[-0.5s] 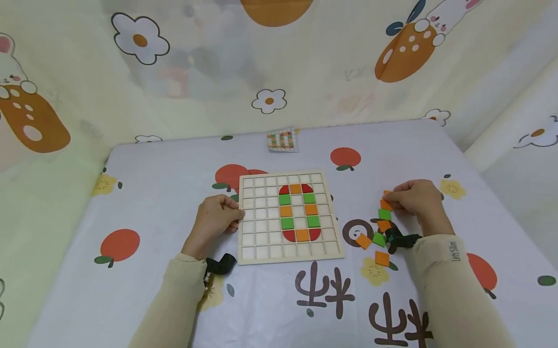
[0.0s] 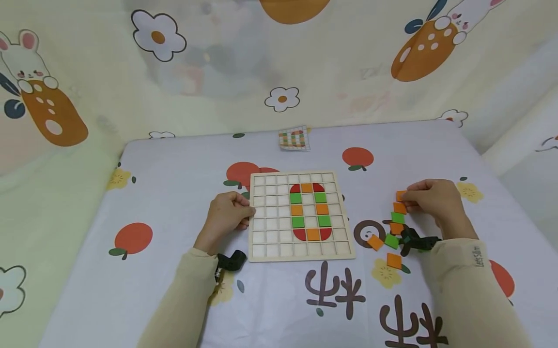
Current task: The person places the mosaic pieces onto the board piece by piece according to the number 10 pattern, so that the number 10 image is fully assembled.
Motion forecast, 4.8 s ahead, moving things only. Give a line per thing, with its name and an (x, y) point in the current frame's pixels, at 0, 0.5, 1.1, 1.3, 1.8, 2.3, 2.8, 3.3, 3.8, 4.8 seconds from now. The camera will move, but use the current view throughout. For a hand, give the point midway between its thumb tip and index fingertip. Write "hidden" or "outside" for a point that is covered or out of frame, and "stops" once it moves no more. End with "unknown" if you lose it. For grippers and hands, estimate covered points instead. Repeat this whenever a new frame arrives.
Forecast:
orange square tile: (400, 195) (365, 185) (311, 178) (299, 179) (271, 182) (261, 186) stops
right hand: (407, 192) (373, 179) (321, 173) (308, 173) (282, 177) (273, 181) (271, 183) (272, 182) (312, 177) (401, 212)

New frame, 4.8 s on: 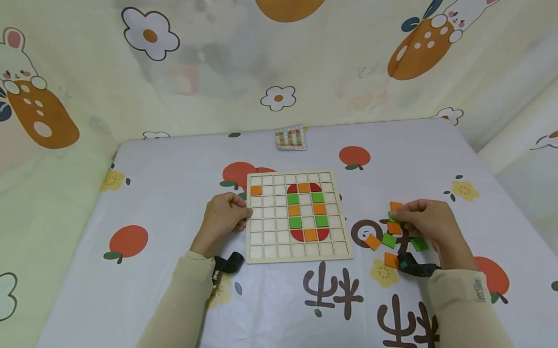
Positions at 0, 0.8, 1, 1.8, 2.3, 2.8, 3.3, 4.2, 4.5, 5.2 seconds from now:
green square tile: (393, 217) (387, 213) (384, 210) (343, 199) (310, 191) (284, 189) (272, 186) (267, 189) stops
right hand: (398, 210) (393, 215) (392, 209) (353, 191) (321, 185) (296, 183) (284, 180) (281, 183) (281, 182) (342, 172)

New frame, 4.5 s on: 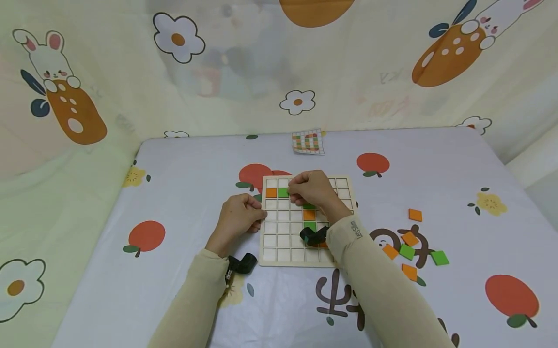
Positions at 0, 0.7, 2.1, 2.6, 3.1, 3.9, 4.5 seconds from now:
orange square tile: (415, 215) hidden hidden (411, 219) (389, 209) (347, 205) (321, 203)
right hand: (296, 186) (360, 179) (417, 219) (413, 214) (397, 201) (359, 200) (331, 197)

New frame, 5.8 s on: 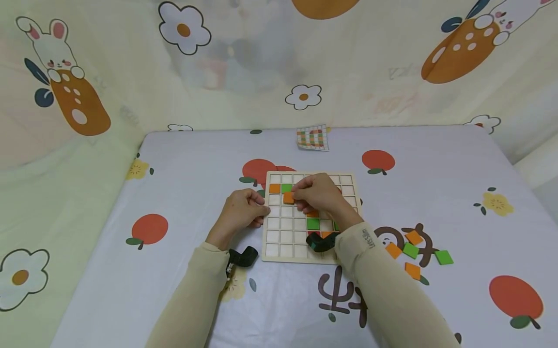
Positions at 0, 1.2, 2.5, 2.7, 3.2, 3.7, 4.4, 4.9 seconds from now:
green square tile: (444, 257) (444, 257) (444, 257) (444, 257) (441, 254) (437, 256) (402, 235) (367, 222)
right hand: (300, 193) (300, 195) (429, 227) (441, 238) (446, 250) (441, 246) (410, 226) (378, 214)

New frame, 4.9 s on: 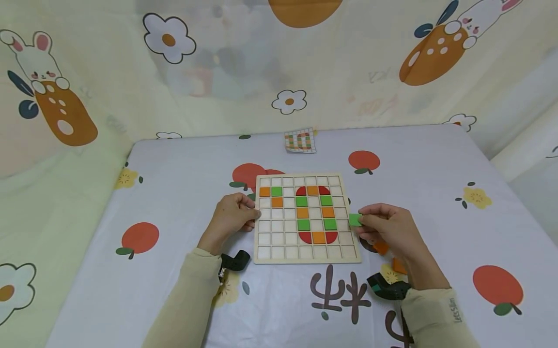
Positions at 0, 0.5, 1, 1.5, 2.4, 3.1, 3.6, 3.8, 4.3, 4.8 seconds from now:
green square tile: (355, 220) (321, 211) (293, 210) (279, 211) stops
orange square tile: (401, 233) (401, 233) (401, 233) (401, 233) (401, 233) (400, 234) (399, 234) (398, 232) (397, 231) (387, 226)
right hand: (365, 212) (332, 205) (305, 205) (290, 207) (293, 204) (378, 208) (404, 225) (403, 228) (399, 228) (392, 219)

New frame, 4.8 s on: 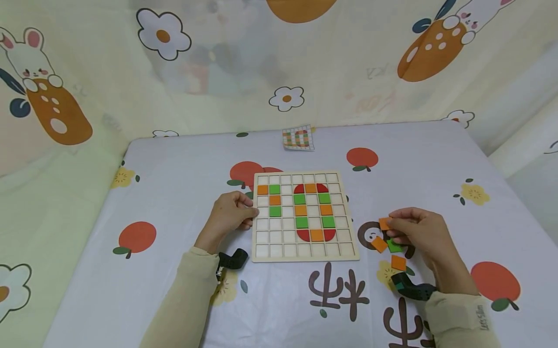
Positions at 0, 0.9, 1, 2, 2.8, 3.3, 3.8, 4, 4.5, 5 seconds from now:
orange square tile: (385, 223) (318, 219) (314, 220) (279, 220) (275, 223) stops
right hand: (390, 216) (328, 212) (324, 213) (291, 215) (288, 218) (288, 217) (333, 213) (365, 219) (395, 238) (400, 244)

